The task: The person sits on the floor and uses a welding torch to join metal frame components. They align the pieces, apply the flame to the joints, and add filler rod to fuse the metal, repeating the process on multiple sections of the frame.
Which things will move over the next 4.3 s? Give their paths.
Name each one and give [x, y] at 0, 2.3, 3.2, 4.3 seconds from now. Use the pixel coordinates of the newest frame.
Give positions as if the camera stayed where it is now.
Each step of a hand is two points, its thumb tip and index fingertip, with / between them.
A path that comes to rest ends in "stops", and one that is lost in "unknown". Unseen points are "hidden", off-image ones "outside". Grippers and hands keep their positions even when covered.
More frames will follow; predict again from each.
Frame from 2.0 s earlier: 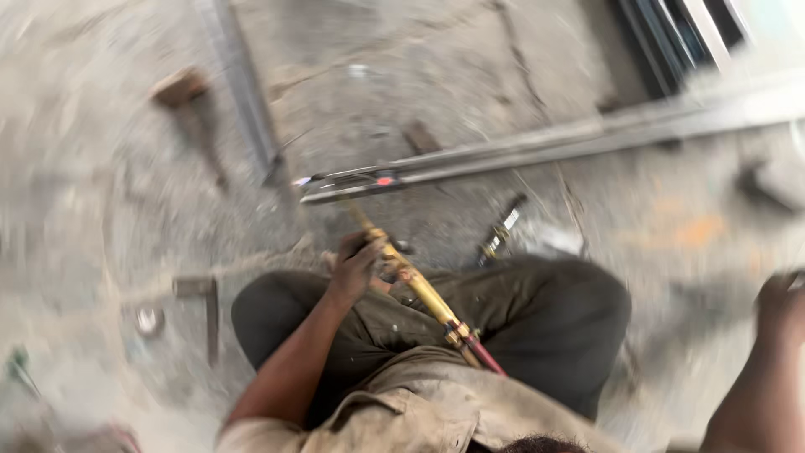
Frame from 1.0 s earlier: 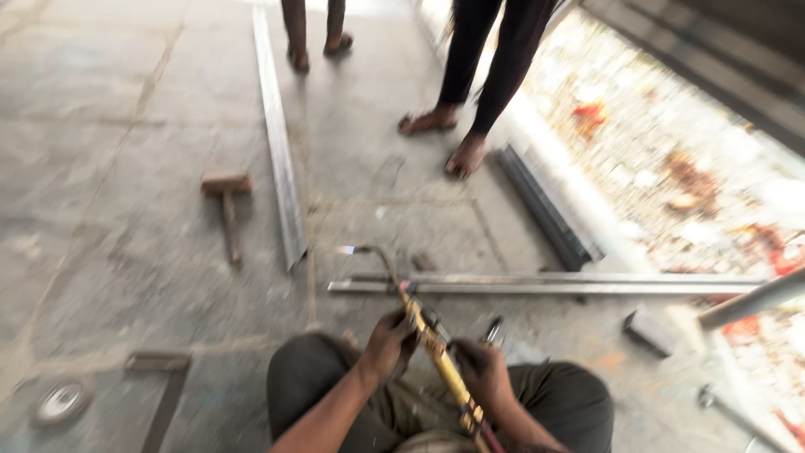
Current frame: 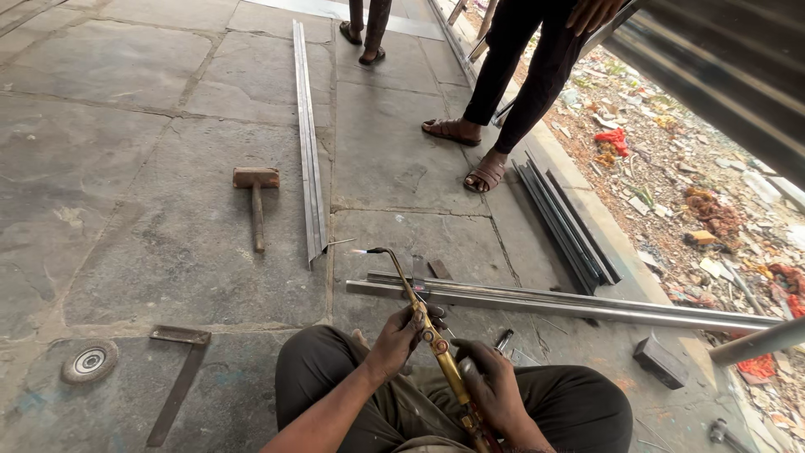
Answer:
brass welding torch: [435, 340] [472, 372] stops
thin filler rod: [338, 243] hidden [395, 292] [398, 304]
right hand: [458, 361]/[456, 337] [471, 381]/[470, 356] stops

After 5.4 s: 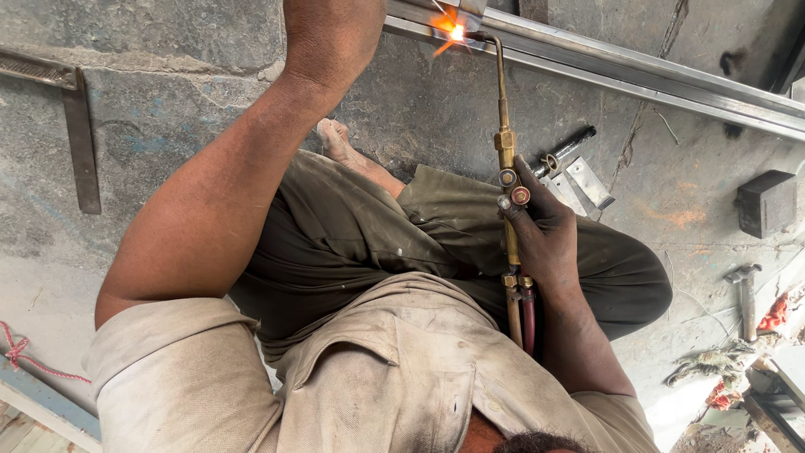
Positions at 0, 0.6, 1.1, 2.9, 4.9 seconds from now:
brass welding torch: [509, 185] [508, 183] [515, 183] [720, 218] [708, 279]
long steel frame channel: [610, 67] [610, 67] [610, 67] [435, 47] outside
thin filler rod: [438, 6] [438, 4] hidden outside [336, 20]
left hand: outside outside outside [365, 8]/outside [417, 81]/[416, 60]
right hand: [502, 203]/[517, 163] [501, 202]/[517, 163] [508, 202]/[528, 158] [704, 238]/[729, 197] [740, 281]/[735, 268]

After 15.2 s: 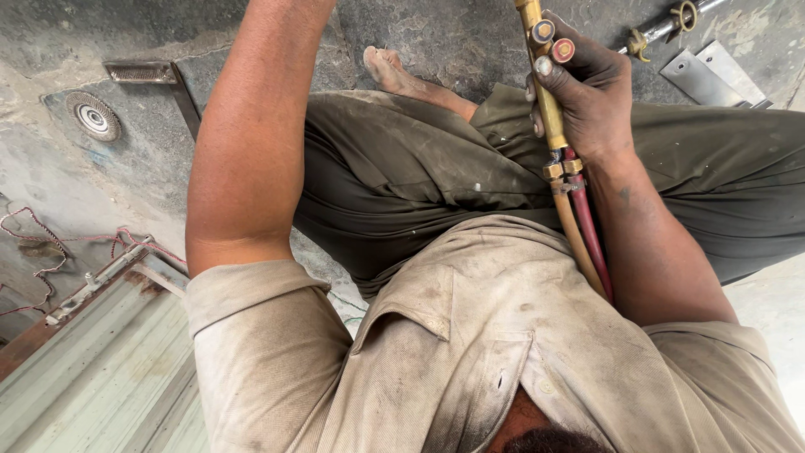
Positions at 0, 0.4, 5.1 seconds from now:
brass welding torch: [537, 40] [535, 40] [538, 63]
right hand: [535, 65]/[535, 24] [535, 65]/[533, 21] [531, 87]/[537, 40]

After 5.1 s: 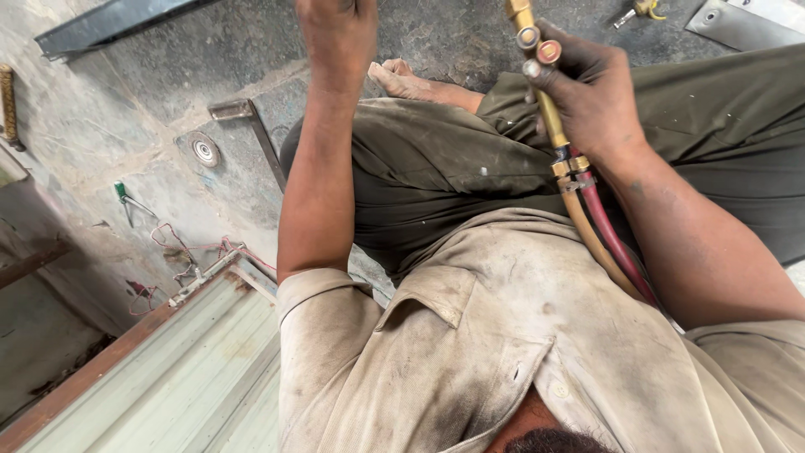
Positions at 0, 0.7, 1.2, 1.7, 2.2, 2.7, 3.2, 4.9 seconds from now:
brass welding torch: [531, 45] [535, 26] [513, 32] [511, 35] [509, 36] [506, 34] [505, 32] [523, 25]
thin filler rod: hidden [381, 51] [389, 46] [387, 43] [384, 43] [384, 39] [384, 37] [235, 12]
right hand: [525, 69]/[528, 24] [527, 45]/[522, 28] [510, 51]/[509, 10] [507, 56]/[506, 11] [505, 58]/[507, 11] [504, 60]/[506, 15] [501, 57]/[505, 10] [516, 48]/[522, 1]

